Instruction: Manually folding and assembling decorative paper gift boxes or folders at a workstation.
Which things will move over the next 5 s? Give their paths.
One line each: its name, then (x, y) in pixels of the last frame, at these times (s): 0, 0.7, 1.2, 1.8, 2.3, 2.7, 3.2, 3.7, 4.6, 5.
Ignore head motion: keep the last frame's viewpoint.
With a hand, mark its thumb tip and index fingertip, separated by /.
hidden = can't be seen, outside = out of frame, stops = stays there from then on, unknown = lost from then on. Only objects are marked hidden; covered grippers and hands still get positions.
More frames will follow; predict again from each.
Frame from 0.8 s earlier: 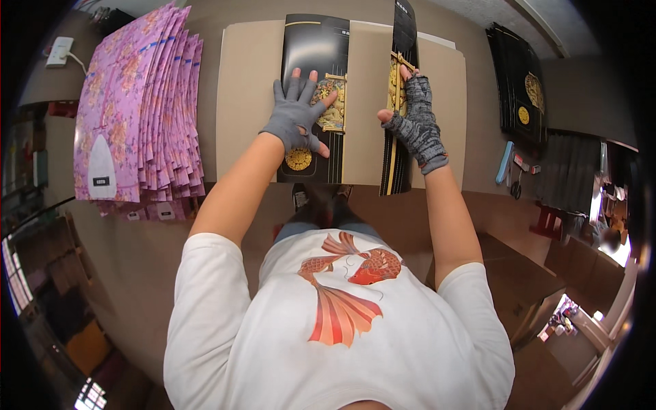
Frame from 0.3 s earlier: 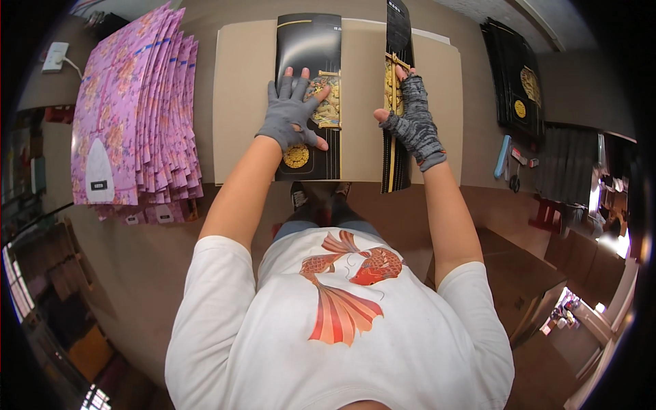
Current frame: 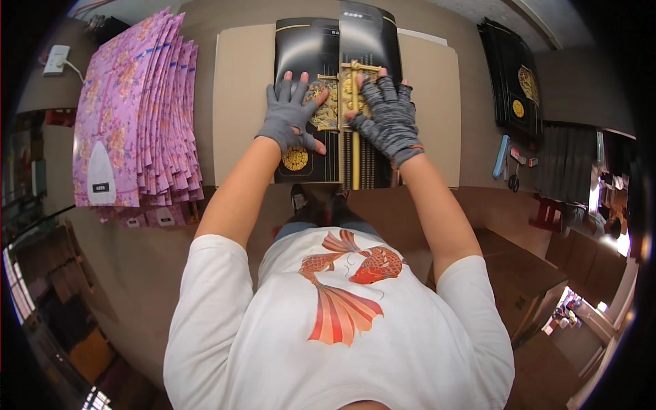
right hand: (348, 117)/(364, 76) (338, 122)/(351, 86) (338, 125)/(352, 86) (335, 128)/(349, 87) (335, 126)/(349, 86) (361, 30)/(382, 9) (370, 196)/(371, 163) (342, 129)/(349, 98) (342, 129)/(349, 97) (337, 196)/(338, 165)

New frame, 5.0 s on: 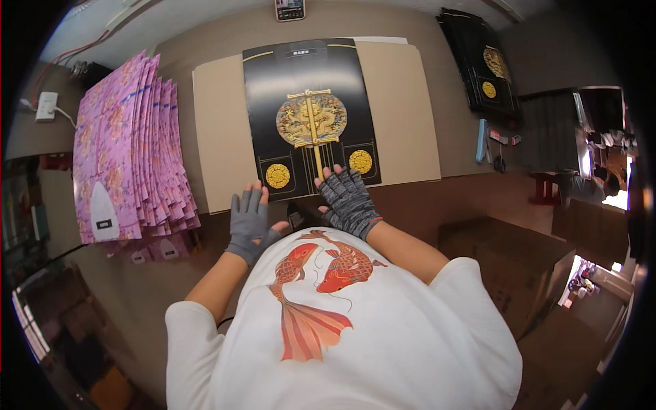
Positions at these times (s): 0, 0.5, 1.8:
black paper folder with gold dragon emblem: (311, 117) (339, 118) (479, 57)
left hand: (284, 224)/(265, 186) (277, 182)/(274, 183) (290, 156)/(291, 157)
right hand: (326, 206)/(322, 177) (391, 163)/(386, 156) (409, 146)/(417, 131)

